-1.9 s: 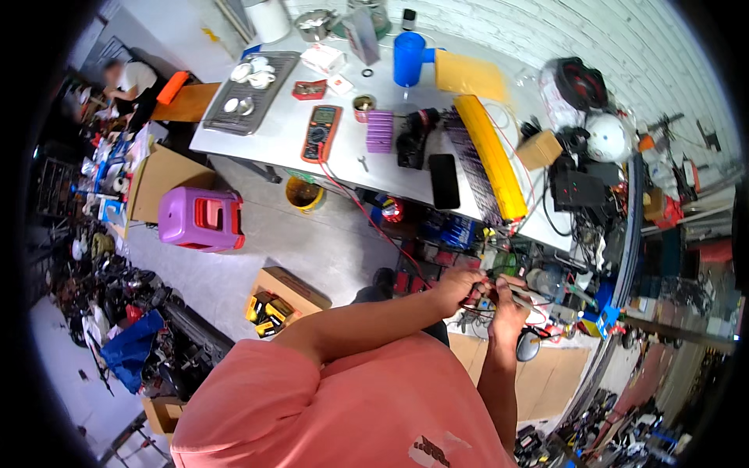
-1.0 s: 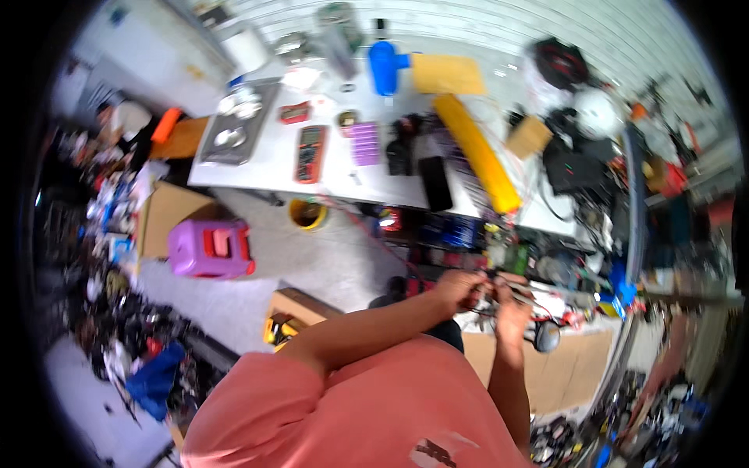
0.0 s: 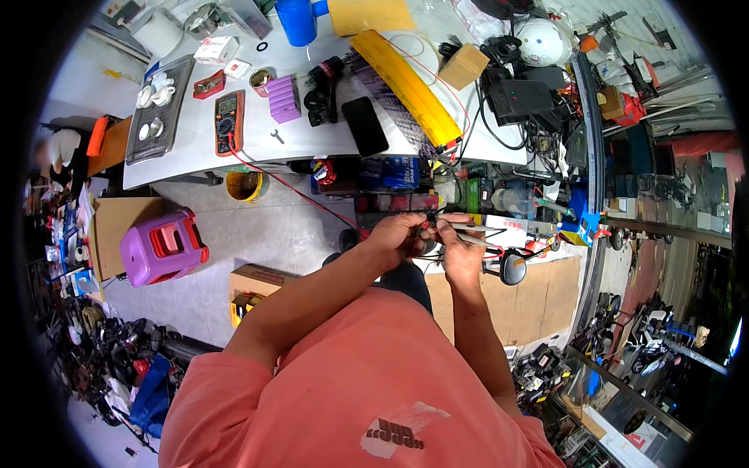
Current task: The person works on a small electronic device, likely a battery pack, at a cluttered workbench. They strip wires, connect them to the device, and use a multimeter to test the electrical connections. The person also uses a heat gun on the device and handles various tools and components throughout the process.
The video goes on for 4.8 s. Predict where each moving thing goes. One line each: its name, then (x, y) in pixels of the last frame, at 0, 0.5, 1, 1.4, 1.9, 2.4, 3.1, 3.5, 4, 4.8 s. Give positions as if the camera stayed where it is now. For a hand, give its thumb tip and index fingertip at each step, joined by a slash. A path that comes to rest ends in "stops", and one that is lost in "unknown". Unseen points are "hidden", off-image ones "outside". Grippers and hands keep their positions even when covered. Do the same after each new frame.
pair of multimeter test probes with leads: (467, 234) (472, 224) (444, 212) (467, 224) (463, 239) (457, 223) (448, 222) (454, 219) (455, 222) (456, 226)
black cable with red and black wire ends: (429, 220) (432, 220) (412, 222) (406, 214) (406, 207) (398, 212) (395, 207) (401, 208) (402, 214) (407, 220)
left hand: (420, 216)/(426, 225) (420, 216)/(427, 225) (420, 226)/(411, 233) (395, 211)/(403, 218) (391, 211)/(402, 198) (388, 217)/(395, 207) (388, 204)/(388, 209) (393, 208)/(397, 211) (395, 227)/(410, 202) (396, 230)/(416, 206)
right hand: (441, 222)/(442, 219) (449, 219)/(443, 222) (428, 209)/(423, 228) (458, 211)/(439, 213) (448, 222)/(447, 216) (441, 206)/(437, 203) (424, 205)/(421, 199) (431, 207)/(422, 196) (432, 211)/(421, 198) (437, 214)/(423, 208)

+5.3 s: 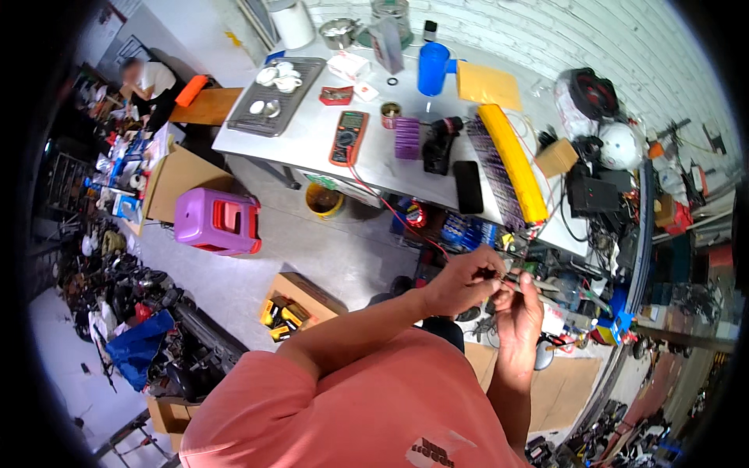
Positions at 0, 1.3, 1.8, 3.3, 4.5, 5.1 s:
pair of multimeter test probes with leads: (538, 291) (534, 285) (536, 287) (501, 260) (518, 275) (512, 274)
black cable with red and black wire ends: (502, 276) (505, 271) (508, 270) (486, 265) (492, 273) (486, 271)
left hand: (493, 283)/(497, 274) (498, 278)/(501, 269) (497, 277)/(503, 268) (468, 279)/(471, 271) (490, 275)/(490, 274) (485, 275)/(483, 279)
right hand: (528, 274)/(518, 271) (528, 271)/(518, 266) (529, 273)/(518, 266) (500, 263)/(502, 265) (508, 268)/(504, 274) (501, 268)/(499, 268)

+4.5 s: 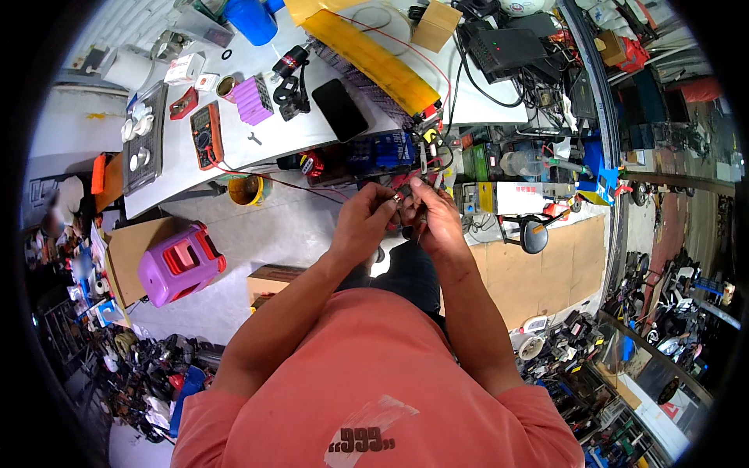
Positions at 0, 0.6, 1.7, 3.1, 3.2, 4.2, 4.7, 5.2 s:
pair of multimeter test probes with leads: (433, 184) (427, 184) (428, 193) (444, 226) (446, 226) (438, 187) (439, 189) (453, 233)
black cable with red and black wire ends: (397, 197) (391, 196) (406, 192) (403, 174) (405, 176) (402, 196) (405, 191) (408, 206)
left hand: (393, 200)/(395, 198) (390, 202)/(392, 207) (406, 195)/(405, 198) (397, 182)/(396, 186) (399, 184)/(397, 189) (402, 204)/(393, 213) (395, 195)/(396, 199) (397, 216)/(407, 237)
right hand: (415, 182)/(416, 190) (408, 185)/(408, 184) (432, 184)/(410, 197) (430, 237)/(429, 249) (433, 228)/(428, 238) (413, 192)/(413, 199) (421, 196)/(414, 206) (444, 257)/(436, 260)

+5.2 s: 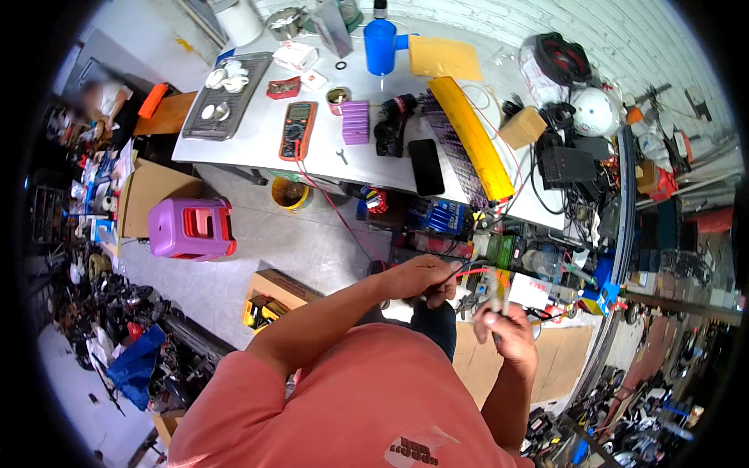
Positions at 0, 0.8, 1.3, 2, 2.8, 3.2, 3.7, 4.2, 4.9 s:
orange digital multimeter: (297, 131) (297, 128) (299, 133) (298, 130) (300, 127) (298, 127) (307, 142) (386, 170) (424, 189)
pair of multimeter test probes with leads: (499, 300) (487, 256) (430, 225) (418, 242) (390, 256) (389, 259) (429, 242) (412, 237) (456, 211)
left hand: (455, 274)/(454, 293) (296, 138)/(286, 134) (301, 137)/(295, 140) (302, 134)/(278, 121) (309, 141)/(283, 117) (307, 142)/(283, 117) (306, 170)/(308, 125) (339, 198)/(402, 155) (399, 204)/(437, 172)
right hand: (488, 315)/(477, 317) (471, 269)/(470, 276) (408, 233)/(409, 233) (394, 249)/(401, 258) (375, 263)/(394, 279) (373, 265)/(394, 279) (407, 249)/(420, 251) (412, 246)/(419, 238) (491, 223)/(468, 205)

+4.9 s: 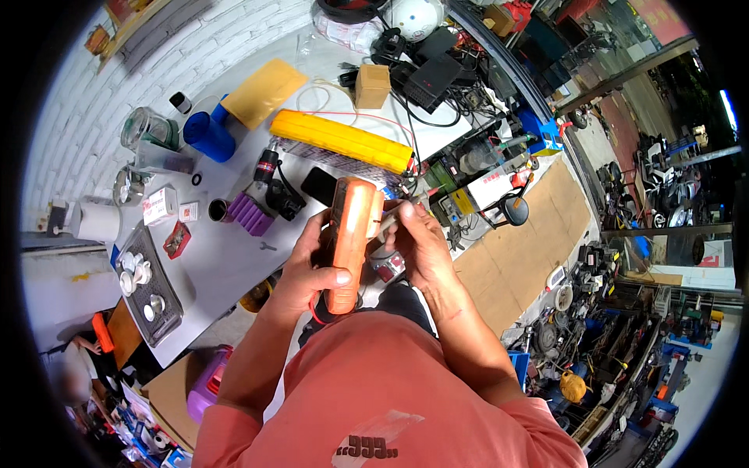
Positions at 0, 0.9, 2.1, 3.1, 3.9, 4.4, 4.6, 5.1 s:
orange digital multimeter: (351, 243) (342, 245) (347, 241) (322, 188) (342, 236) (341, 211) (332, 177) (267, 68)
pair of multimeter test probes with leads: (386, 221) (403, 237) (352, 252) (349, 195) hidden hidden hidden hidden
left hand: (348, 276)/(345, 210) (327, 270)/(360, 227) (329, 261)/(366, 220) (300, 203)/(309, 165) (358, 254)/(338, 219) (320, 197)/(345, 195) (319, 171)/(336, 170) (279, 57)/(275, 63)
right hand: (419, 206)/(390, 206) (407, 205)/(400, 196) (397, 208)/(389, 190) (380, 259)/(333, 251) (366, 219)/(368, 206) (344, 250)/(337, 208) (338, 242)/(333, 195) (430, 319)/(439, 304)

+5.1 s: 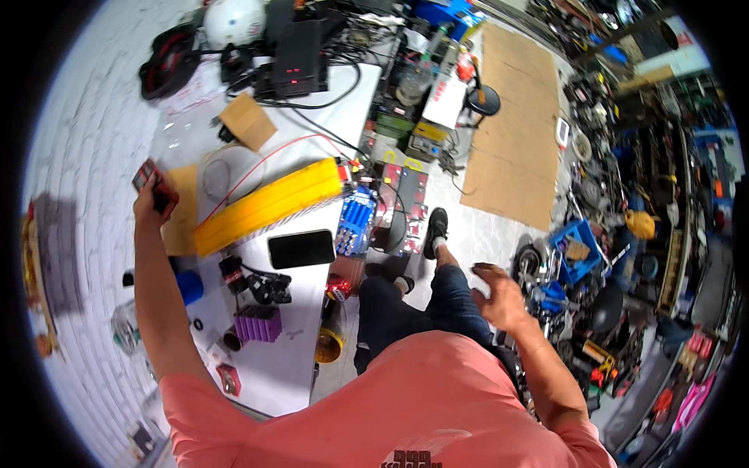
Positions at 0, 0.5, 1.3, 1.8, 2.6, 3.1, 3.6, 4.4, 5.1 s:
black cable with red and black wire ends: (398, 208) (398, 208) (373, 202) (363, 184) (368, 183) (365, 183) (358, 183) (356, 182) (394, 194)
thin red battery wire: (279, 150) (279, 150) (279, 150) (276, 155) (273, 156) (271, 158) (268, 156) (264, 154) (262, 153)
left hand: (155, 173)/(159, 178) (149, 190)/(149, 201) (379, 205)/(371, 200) (369, 178)/(371, 171) (373, 181)/(376, 175) (373, 179)/(377, 176) (352, 183)/(379, 181) (349, 183)/(371, 175) (404, 190)/(413, 188)
right hand: (478, 295)/(477, 273) (479, 278)/(478, 260) (361, 176)/(360, 168) (357, 176)/(360, 175) (357, 174)/(359, 170) (355, 174)/(354, 172) (353, 171)/(352, 172) (353, 171)/(352, 173) (362, 167)/(353, 168)

